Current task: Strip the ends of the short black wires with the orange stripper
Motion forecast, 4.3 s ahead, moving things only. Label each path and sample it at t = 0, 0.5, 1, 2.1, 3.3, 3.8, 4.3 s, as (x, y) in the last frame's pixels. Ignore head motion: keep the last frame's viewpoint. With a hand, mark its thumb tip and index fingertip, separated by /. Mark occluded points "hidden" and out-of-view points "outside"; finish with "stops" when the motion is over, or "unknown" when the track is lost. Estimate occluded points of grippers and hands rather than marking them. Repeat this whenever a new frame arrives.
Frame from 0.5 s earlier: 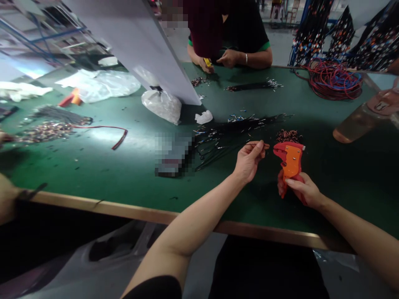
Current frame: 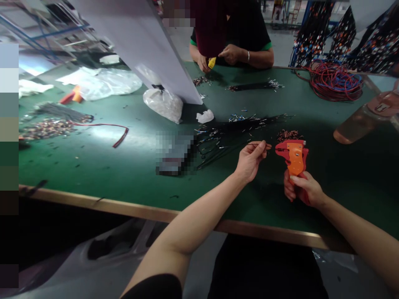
short black wire: (245, 145) (246, 146) (247, 146) (245, 147) (249, 156) (251, 162) (253, 163)
left hand: (268, 142)/(264, 146) (268, 141)/(264, 147) (269, 143)/(265, 147) (267, 141)/(263, 146) (279, 152)/(274, 152) (284, 157)/(279, 157) (287, 161)/(282, 160)
right hand: (290, 177)/(288, 182) (289, 182)/(278, 177) (288, 181)/(280, 179) (287, 180)/(279, 176) (284, 177)/(281, 165) (284, 177)/(281, 168) (285, 171)/(285, 175)

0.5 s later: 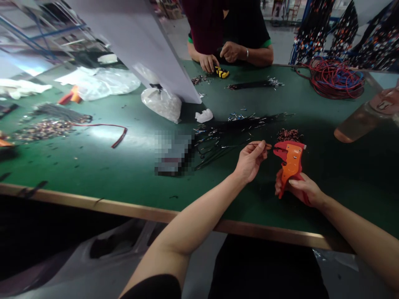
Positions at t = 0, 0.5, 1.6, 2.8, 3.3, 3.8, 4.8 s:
orange and red wire stripper: (292, 165) (293, 165) (295, 165) (296, 160) (296, 158) (299, 160) (301, 159)
short black wire: (245, 145) (246, 146) (244, 146) (248, 156) (250, 162) (253, 163) (254, 162)
left hand: (267, 141)/(263, 146) (268, 142)/(264, 147) (267, 140)/(263, 145) (279, 152)/(273, 151) (284, 157)/(278, 156) stops
right hand: (289, 182)/(278, 177) (288, 181)/(280, 179) (287, 180)/(279, 175) (284, 177)/(281, 164) (283, 176)/(281, 168) (284, 171)/(285, 175) (289, 173)/(283, 174)

